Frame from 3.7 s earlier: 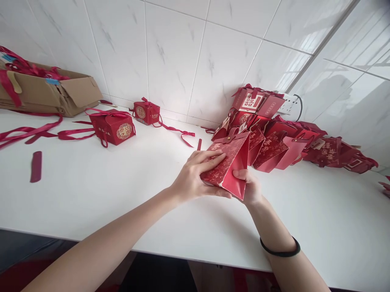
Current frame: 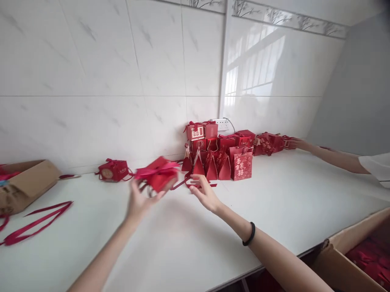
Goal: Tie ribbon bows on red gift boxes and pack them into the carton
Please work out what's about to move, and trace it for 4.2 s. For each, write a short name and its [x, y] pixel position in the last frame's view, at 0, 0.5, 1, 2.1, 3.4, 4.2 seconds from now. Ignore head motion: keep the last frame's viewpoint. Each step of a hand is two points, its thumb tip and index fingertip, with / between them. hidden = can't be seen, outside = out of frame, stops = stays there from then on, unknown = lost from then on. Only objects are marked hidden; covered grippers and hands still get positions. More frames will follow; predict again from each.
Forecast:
red gift box with bow and rope handle: [160, 176] [183, 189] [183, 206] [189, 207] [184, 203] [179, 203]
left hand: [160, 191]/[141, 175] [180, 207]/[170, 185] [164, 193]/[166, 191] [181, 200]/[180, 196] [182, 202]/[176, 189] [178, 196]/[175, 190]
right hand: [192, 188]/[191, 179] [189, 198]/[190, 185] [199, 184]/[198, 186] [194, 186]/[194, 191] [197, 188]/[194, 188] [189, 194]/[191, 196]

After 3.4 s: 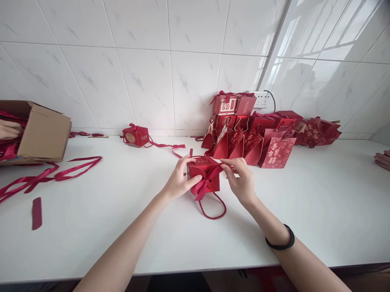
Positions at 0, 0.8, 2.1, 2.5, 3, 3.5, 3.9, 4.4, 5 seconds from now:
red gift box with bow and rope handle: [204, 177] [198, 176] [196, 170] stops
left hand: [202, 176]/[197, 162] [199, 169]/[196, 162] [191, 172]/[183, 150] [188, 161]/[186, 153] [201, 165]/[188, 157] [202, 167]/[192, 162] stops
right hand: [223, 165]/[218, 164] [212, 170]/[212, 171] [206, 181]/[204, 190] [206, 180]/[205, 189] [204, 182]/[202, 190] [203, 196]/[205, 204] [201, 209]/[199, 219] [192, 183]/[191, 193] [182, 193]/[189, 204]

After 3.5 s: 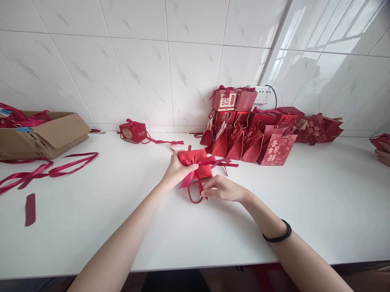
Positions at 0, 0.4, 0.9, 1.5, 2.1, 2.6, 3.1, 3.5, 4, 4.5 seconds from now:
left hand: [199, 164]/[189, 158] [199, 165]/[187, 158] [200, 165]/[187, 159] [198, 165]/[187, 158] [202, 172]/[190, 158] [190, 161]/[181, 156] [191, 164]/[186, 167] [192, 166]/[188, 170] [191, 168]/[195, 167] [189, 171]/[186, 174]
right hand: [200, 193]/[202, 201] [197, 206]/[195, 216] [188, 180]/[187, 190] [178, 190]/[185, 201] [221, 154]/[224, 168] [210, 165]/[214, 171] [210, 162]/[215, 172] [214, 161]/[216, 170] [213, 162]/[217, 171] [212, 164]/[216, 172]

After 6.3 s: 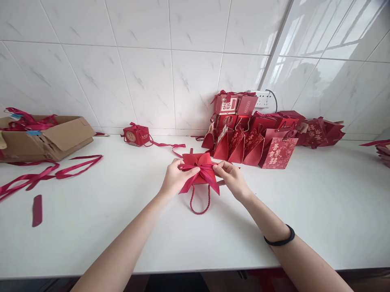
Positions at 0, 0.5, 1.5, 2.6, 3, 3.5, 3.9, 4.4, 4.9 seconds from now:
red gift box with bow and rope handle: [198, 170] [199, 171] [207, 171] [199, 174] [195, 171] [195, 172] [202, 174] [203, 173] [224, 169]
left hand: [200, 168]/[187, 172] [198, 169]/[185, 174] [200, 173]/[198, 158] [202, 171]/[190, 163] [197, 167]/[185, 160] [198, 168]/[187, 161] [198, 165]/[195, 162] [176, 158]/[185, 157] [177, 158]/[185, 163]
right hand: [213, 164]/[217, 173] [213, 164]/[217, 172] [205, 188]/[218, 151] [220, 161]/[215, 173] [208, 184]/[217, 193] [216, 173]/[218, 162] [206, 193]/[212, 153] [208, 190]/[213, 153] [246, 163]/[222, 168]

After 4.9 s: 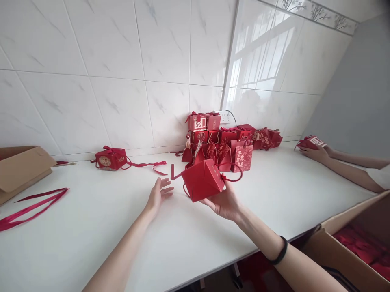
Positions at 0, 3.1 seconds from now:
left hand: [160, 177]/[169, 180] [180, 194]/[177, 196]
right hand: [219, 172]/[202, 179] [375, 234]/outside

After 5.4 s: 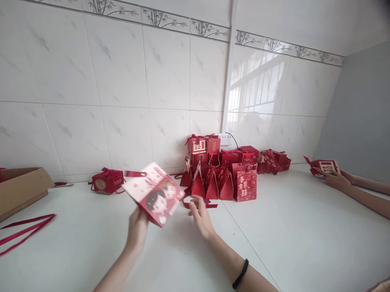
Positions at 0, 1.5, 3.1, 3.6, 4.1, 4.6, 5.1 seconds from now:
cartoon couple gift bag: [154, 193] [117, 203] [119, 203] [111, 198] [186, 216] [175, 241] [175, 246]
red ribboned box with cream label: [197, 145] [197, 145] hidden [167, 206] [153, 206] stops
red ribboned box with small lettering: [213, 144] [203, 145] [137, 205] stops
left hand: [156, 205]/[160, 204] [109, 214]/[113, 205] [112, 213]/[114, 206] [98, 208]/[102, 200] [179, 238]/[186, 227] [168, 217]/[169, 218] [178, 223]/[179, 219]
right hand: [190, 202]/[189, 198] [187, 144]/[200, 137] unknown

